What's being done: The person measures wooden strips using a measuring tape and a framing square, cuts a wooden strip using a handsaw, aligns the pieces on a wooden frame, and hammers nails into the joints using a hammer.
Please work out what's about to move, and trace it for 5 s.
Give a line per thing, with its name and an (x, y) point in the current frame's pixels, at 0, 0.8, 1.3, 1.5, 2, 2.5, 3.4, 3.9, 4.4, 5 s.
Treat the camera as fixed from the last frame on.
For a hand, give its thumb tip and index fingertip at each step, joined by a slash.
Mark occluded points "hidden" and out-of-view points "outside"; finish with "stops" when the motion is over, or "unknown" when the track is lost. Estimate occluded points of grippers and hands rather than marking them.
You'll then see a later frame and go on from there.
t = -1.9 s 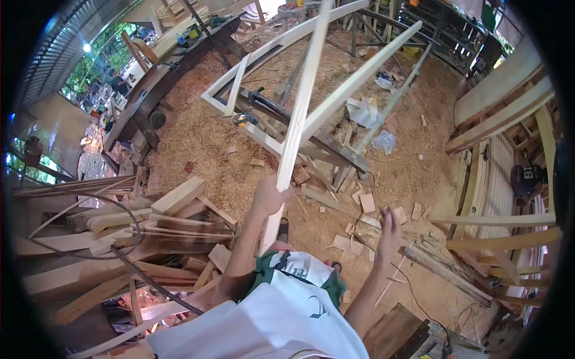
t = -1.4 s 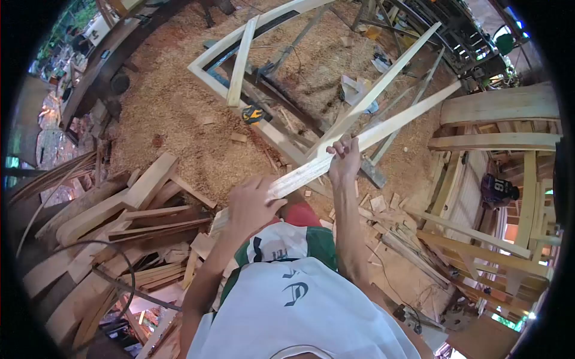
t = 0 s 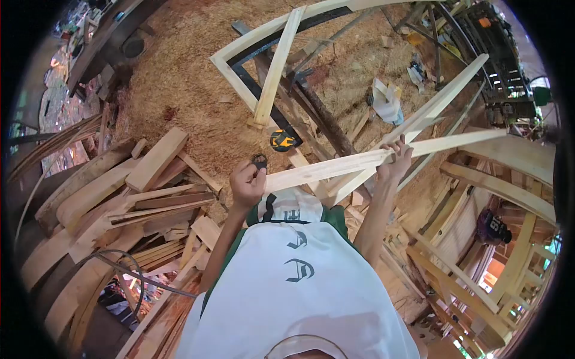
long pale wooden strip: (370, 159) (402, 169) (493, 154) (397, 99) (259, 167) (254, 178) (258, 158) (287, 157) (291, 168) (290, 168)
yellow and black tape measure: (282, 140) (282, 140) (282, 140) (282, 140) (282, 140) (295, 126) (377, 188) (378, 193) stops
left hand: (262, 169)/(255, 178) (295, 179)/(294, 171) (343, 36)/(324, 9) outside (169, 153)/(173, 147) (174, 180)/(174, 178) (155, 157)/(159, 153) (158, 156)/(164, 156) (166, 166)/(158, 162) (167, 148)/(168, 152)
right hand: (414, 149)/(403, 135) (419, 157)/(413, 158) (503, 131)/(493, 127) (402, 146)/(409, 137) (324, 177)/(322, 158) (291, 139)/(301, 120) (376, 187)/(390, 183) (390, 156)/(396, 159) (383, 164)/(388, 164) (384, 162)/(390, 161)

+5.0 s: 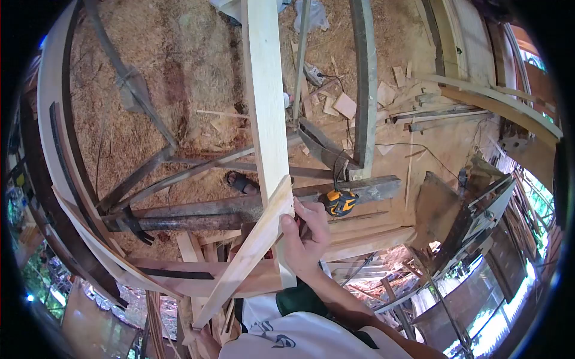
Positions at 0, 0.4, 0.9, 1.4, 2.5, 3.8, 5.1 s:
long pale wooden strip: (234, 276) (229, 280) (225, 292) (215, 290) (212, 286) (207, 285) (193, 293)
left hand: (185, 319)/(189, 314) (182, 314)/(186, 308) (177, 317)/(181, 311) (173, 318)/(176, 311) (175, 312)/(178, 304) (176, 316)/(181, 309) (179, 306)/(184, 302)
right hand: (285, 218)/(292, 201) (282, 213)/(292, 197) (298, 229)/(313, 209) (300, 81)/(325, 61) (293, 186)/(304, 158) (286, 154)/(288, 145) (289, 145)/(293, 129)

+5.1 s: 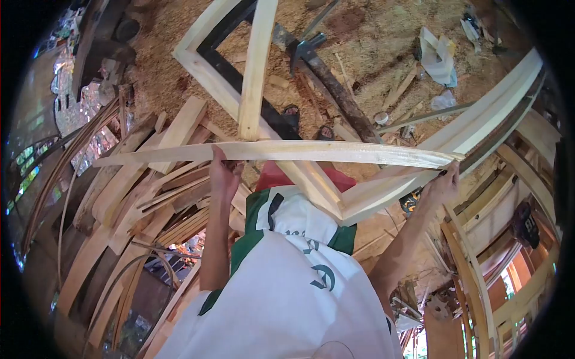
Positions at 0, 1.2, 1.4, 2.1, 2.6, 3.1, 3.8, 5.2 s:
long pale wooden strip: (272, 151) (421, 152) (430, 150) (411, 163) (319, 163) (300, 163) (289, 157) (254, 140)
left hand: (211, 144)/(222, 147) (447, 159)/(441, 152) (444, 159)/(440, 152) (456, 170)/(455, 142) (457, 163)/(455, 156) (453, 156)/(450, 161) (454, 159)/(455, 156) (396, 135)/(403, 136)
right hand: (455, 162)/(453, 158) (449, 163)/(452, 161) (448, 163)/(450, 162) (453, 172)/(459, 164) (444, 160)/(444, 157) (459, 171)/(459, 170) (466, 180)/(464, 178) (439, 154)/(442, 160)

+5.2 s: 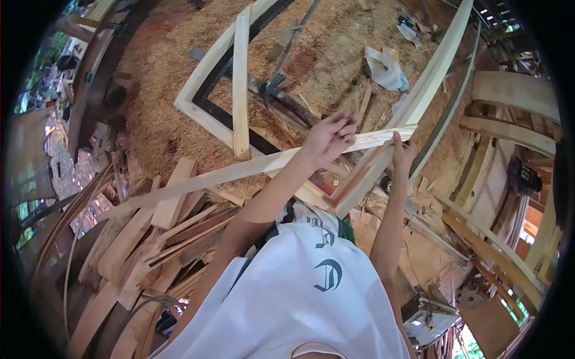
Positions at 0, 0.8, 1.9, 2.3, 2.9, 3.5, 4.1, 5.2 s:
long pale wooden strip: (247, 168) (263, 161) (250, 169) (251, 169) (214, 178) (205, 179) (217, 185) (320, 187)
left hand: (343, 116)/(347, 115) (308, 156)/(304, 149) (320, 140)/(318, 139) (316, 134)/(315, 134) (237, 189)/(239, 192) (256, 205)/(260, 214) (171, 182)/(182, 183) (197, 206)/(200, 200)
right hand: (395, 132)/(402, 139) (393, 133)/(400, 139) (334, 139)/(340, 127) (353, 150)/(360, 132) (354, 148)/(359, 130) (356, 151)/(362, 134) (372, 156)/(379, 151) (430, 164)/(423, 162)

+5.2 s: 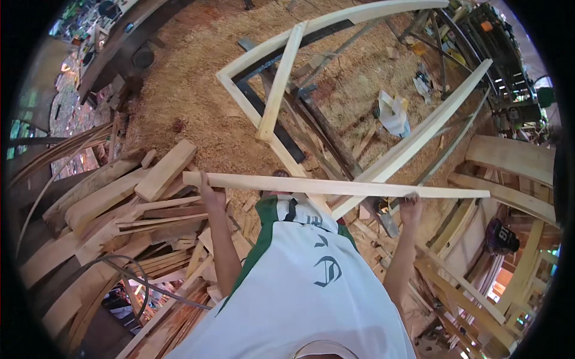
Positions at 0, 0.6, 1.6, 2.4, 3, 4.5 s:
long pale wooden strip: (323, 187) (363, 170) (375, 165) (394, 164) (388, 157) (380, 147)
left hand: (202, 172)/(207, 168) (255, 160)/(259, 164) (280, 147)/(279, 151) (275, 146)/(274, 151) (277, 147)/(274, 153) (252, 90)/(260, 96)
right hand: (418, 194)/(413, 191) (419, 176)/(417, 174) (425, 175)/(423, 175) (402, 170)/(402, 168) (324, 158)/(327, 149) (296, 155)/(303, 150)

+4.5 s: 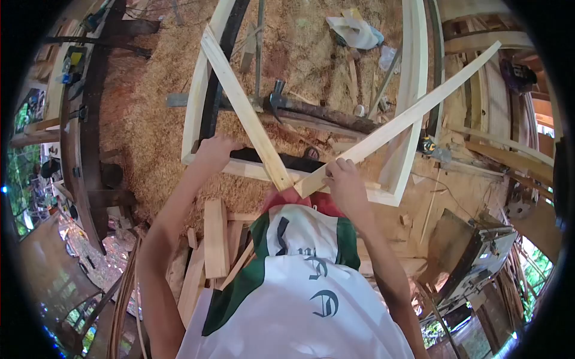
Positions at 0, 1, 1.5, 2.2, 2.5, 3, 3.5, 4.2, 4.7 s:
long pale wooden strip: (409, 118) (392, 107) (396, 119) (416, 116) (412, 116) (416, 121) (434, 116) (446, 112) (451, 105)
claw hammer: (301, 108) (301, 108) (301, 108) (301, 108) (301, 108) (301, 108) (419, 154) (441, 143) (458, 156)
left hand: (227, 149)/(240, 146) (302, 177)/(304, 172) (293, 126)/(297, 136) (333, 172)/(327, 151) (325, 165)/(322, 150) (321, 162)/(326, 147) (330, 166)/(325, 148) (328, 169)/(319, 153) (332, 170)/(326, 149)
right hand: (328, 181)/(331, 172) (327, 182)/(336, 175) (331, 187)/(344, 180) (359, 163)/(376, 157) (340, 134)/(348, 123) (291, 98)/(296, 91) (408, 162)/(411, 168) (436, 145)/(439, 148) (410, 162)/(411, 158)

